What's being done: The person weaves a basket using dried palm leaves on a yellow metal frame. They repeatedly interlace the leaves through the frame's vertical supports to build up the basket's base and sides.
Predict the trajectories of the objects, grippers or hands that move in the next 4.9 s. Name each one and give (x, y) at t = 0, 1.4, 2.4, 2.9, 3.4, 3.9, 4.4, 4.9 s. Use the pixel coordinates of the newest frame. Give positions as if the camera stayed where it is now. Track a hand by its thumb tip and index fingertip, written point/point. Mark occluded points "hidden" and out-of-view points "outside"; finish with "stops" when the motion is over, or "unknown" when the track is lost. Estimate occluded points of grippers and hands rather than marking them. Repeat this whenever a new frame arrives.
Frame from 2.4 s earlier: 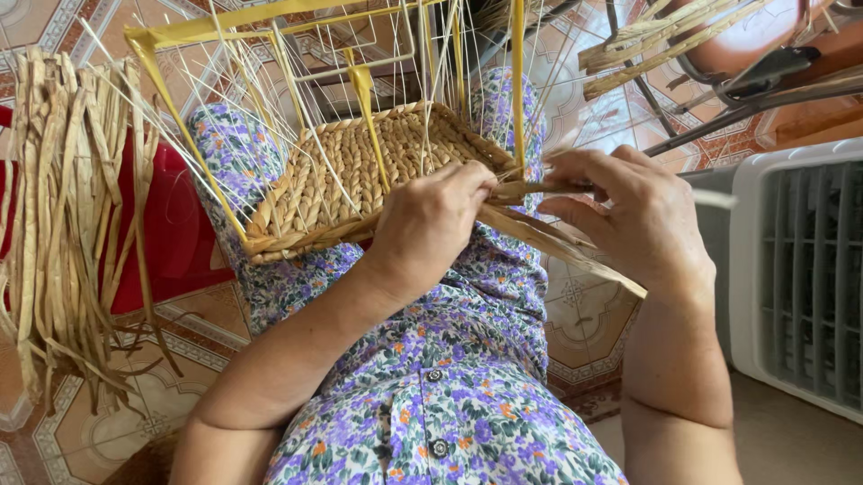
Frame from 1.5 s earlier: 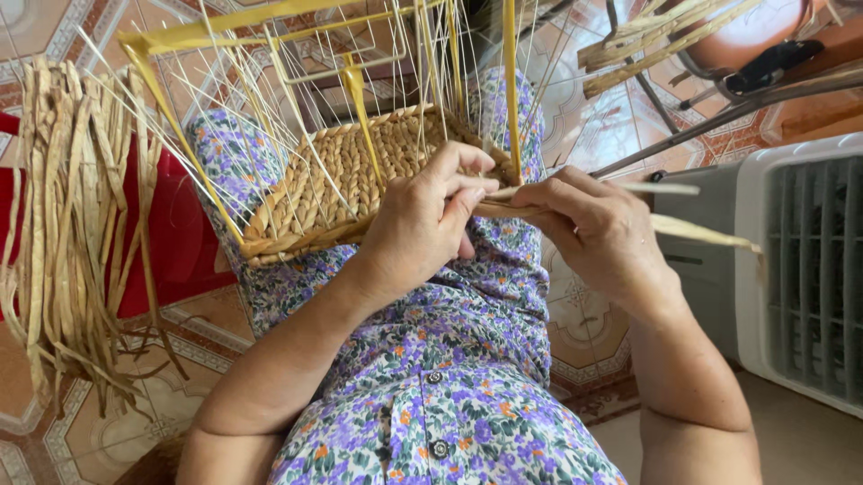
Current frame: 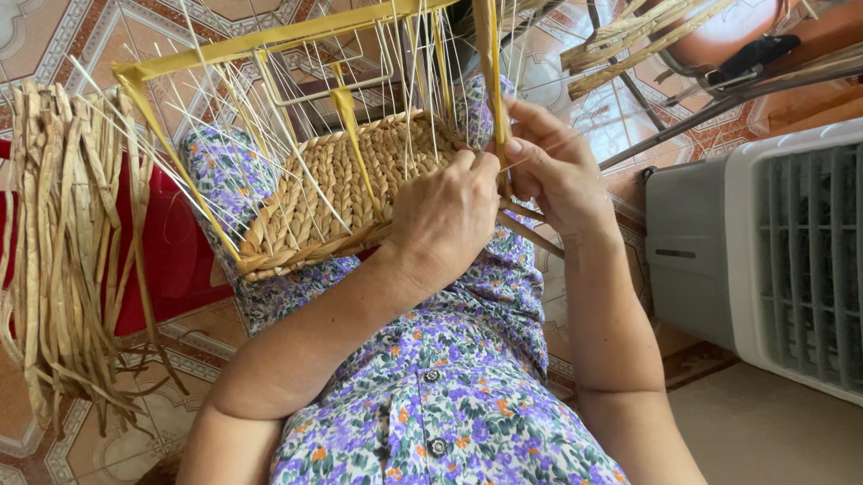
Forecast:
long pale dried palm leaf: (488, 67) (680, 290) (232, 179) (236, 248) (251, 359) (313, 157) (402, 205) (445, 209)
short dried palm leaf: (533, 234) (547, 254) (543, 106) (467, 115) (406, 235) (466, 281) stops
left hand: (497, 189)/(480, 177) (520, 189)/(509, 183) (482, 161)/(485, 155) (483, 150)/(458, 100) (460, 221)/(464, 205) (452, 226)/(462, 207) (498, 190)/(489, 190) (424, 210)/(412, 201)
right hand: (517, 146)/(502, 113) (547, 227)/(558, 196) (506, 172)/(538, 128) (496, 207)/(516, 145) (505, 213)/(517, 167) (483, 181)/(478, 162) (495, 170)/(489, 163) (478, 171)/(480, 168)

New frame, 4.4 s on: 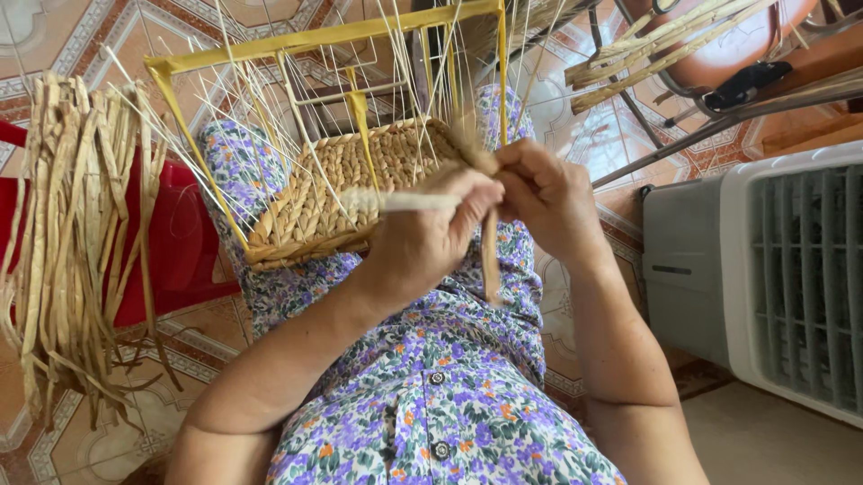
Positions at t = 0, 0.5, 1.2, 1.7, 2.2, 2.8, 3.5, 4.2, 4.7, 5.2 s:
long pale dried palm leaf: (411, 202) (453, 207) (447, 211) (457, 157) (458, 282) (423, 208) (266, 137) (195, 227) (234, 312) (185, 361)
short dried palm leaf: (491, 256) (491, 256) (467, 217) (453, 195) hidden hidden hidden (401, 257) (415, 219) (431, 183)
left hand: (506, 189)/(497, 189) (432, 208)/(421, 199) (449, 213)/(430, 215) (442, 188)/(444, 182) (451, 242)/(442, 220) (420, 238)/(428, 194) (433, 205)/(427, 208) (385, 216)/(371, 200) (410, 219)/(407, 214) (430, 185)/(424, 184)
right hand: (501, 172)/(495, 165) (486, 172)/(488, 169) (471, 213)/(470, 174) (476, 188)/(477, 180) (466, 198)/(449, 186) (483, 180)/(484, 162) (449, 195)/(449, 189) (444, 203)/(435, 191) (441, 211)/(437, 189) (443, 200)/(447, 186)

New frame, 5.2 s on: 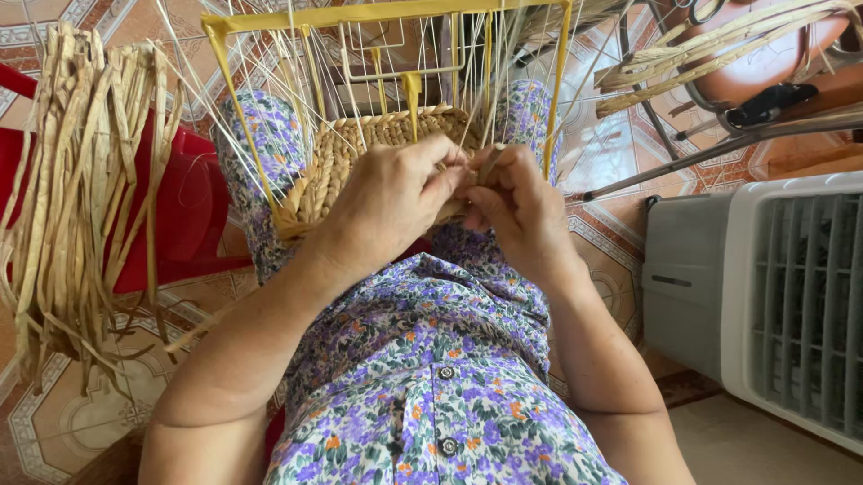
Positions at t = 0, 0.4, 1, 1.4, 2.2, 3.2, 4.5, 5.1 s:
woven basket with yellow metal frame: (413, 137) (408, 138) (398, 139) (402, 141) (401, 118) (417, 128) stops
long pale dried palm leaf: (202, 327) (425, 234) (335, 304) (335, 304) (335, 304) (335, 304) hidden (330, 98)
long tan dried palm leaf: hidden hidden hidden (114, 197) (295, 289) (290, 263) (224, 274) (210, 283)
left hand: (462, 171)/(454, 170) (435, 211)/(419, 195) (198, 207)/(202, 194) (155, 195)/(132, 193) (199, 323)/(197, 291) (466, 211)/(470, 182) (430, 235)/(445, 191) (393, 174)/(413, 171)
right hand: (473, 187)/(479, 173) (449, 194)/(447, 184) (517, 193)/(522, 157) (550, 206)/(546, 200) (499, 316)/(474, 236) (485, 184)/(483, 170) (466, 166)/(476, 164) (438, 184)/(444, 178)

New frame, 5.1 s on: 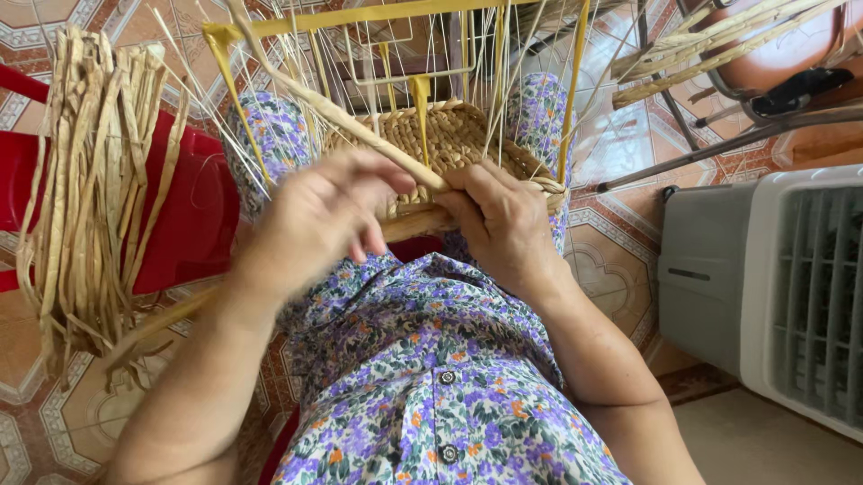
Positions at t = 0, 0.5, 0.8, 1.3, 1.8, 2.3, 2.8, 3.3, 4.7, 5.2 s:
long pale dried palm leaf: (330, 110) (441, 91) (455, 76) (333, 223) (245, 235) (245, 235) (245, 235) (211, 323) (392, 98) (233, 257)
long tan dried palm leaf: (216, 296) (429, 233) (405, 249) (377, 258) (364, 273) (220, 257) (193, 114) (326, 101) (142, 279) (152, 363)
left hand: (396, 184)/(416, 181) (417, 191)/(411, 181) (408, 158)/(393, 141) (315, 212)/(321, 221) (341, 327)/(332, 322) (410, 211)/(404, 202) (398, 220)/(373, 208) (421, 219)/(424, 207) (377, 185)/(367, 189) (300, 253)/(293, 230)
right hand: (442, 191)/(448, 185) (449, 183)/(450, 171) (441, 188)/(444, 183) (530, 186)/(528, 158) (452, 225)/(444, 156) (468, 215)/(459, 166) (410, 203)/(409, 187) (421, 191)/(417, 180) (407, 194)/(404, 188) (378, 213)/(383, 200)

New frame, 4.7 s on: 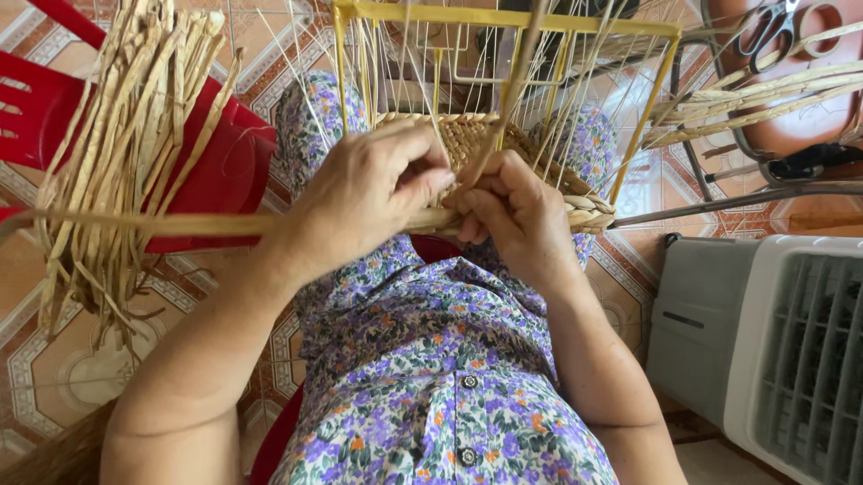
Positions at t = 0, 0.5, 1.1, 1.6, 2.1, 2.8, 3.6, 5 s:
woven basket with yellow metal frame: (485, 145) (489, 142) (490, 142) (486, 139) (488, 141) (493, 132) (484, 142) (502, 136)
long pale dried palm leaf: (512, 88) (321, 215) (363, 220) (394, 223) (361, 260) (322, 128) (342, 208) (318, 202)
long tan dried palm leaf: (202, 225) (199, 310) (185, 200) (442, 81) (365, 228) (351, 207) (352, 235) (370, 232)
left hand: (444, 174)/(433, 175) (354, 226)/(352, 203) (380, 204)/(381, 191) (419, 186)/(419, 185) (342, 241)/(325, 222) (371, 206)/(348, 188) (347, 220)/(326, 208) (151, 277)/(164, 259)
right hand: (469, 187)/(467, 181) (440, 201)/(448, 188) (413, 213)/(419, 188) (446, 184)/(446, 177) (417, 185)/(423, 177) (399, 187)/(404, 175) (394, 201)/(391, 184) (469, 302)/(472, 228)

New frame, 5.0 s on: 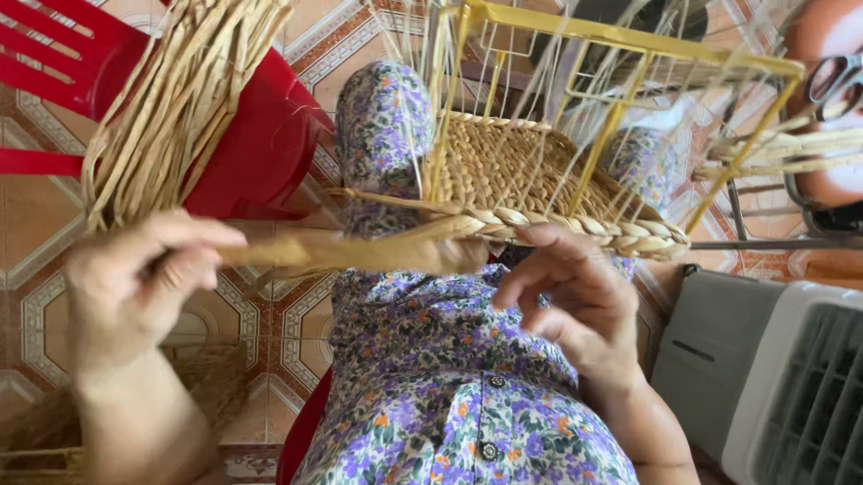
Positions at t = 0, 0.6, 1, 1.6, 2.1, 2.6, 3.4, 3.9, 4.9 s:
long tan dried palm leaf: (405, 237) (405, 237) (335, 241) (291, 226) (261, 207) (324, 224) (398, 87) (443, 79) (283, 193)
broad dried palm leaf: (310, 252) (391, 248) (257, 206) (445, 231) (440, 246) (311, 233) (397, 228) (363, 266) (393, 233)
thin pale weaving stick: hidden hidden (529, 121) (622, 343) (586, 368) (527, 125) hidden hidden hidden
left hand: (208, 256)/(221, 240) (398, 265)/(405, 235) (286, 210)/(296, 154) (451, 231)/(454, 218) (458, 227)/(447, 209) (415, 249)/(449, 209) (426, 237)/(408, 218) (418, 159)/(445, 143) (401, 250)/(396, 250)
right hand: (527, 321)/(535, 247) (496, 257)/(490, 251) (468, 218)/(477, 190) (476, 263)/(492, 253) (471, 278)/(476, 271) (470, 189)/(484, 180) (458, 204)/(468, 177) (434, 191)/(439, 195) (452, 197)/(446, 170)

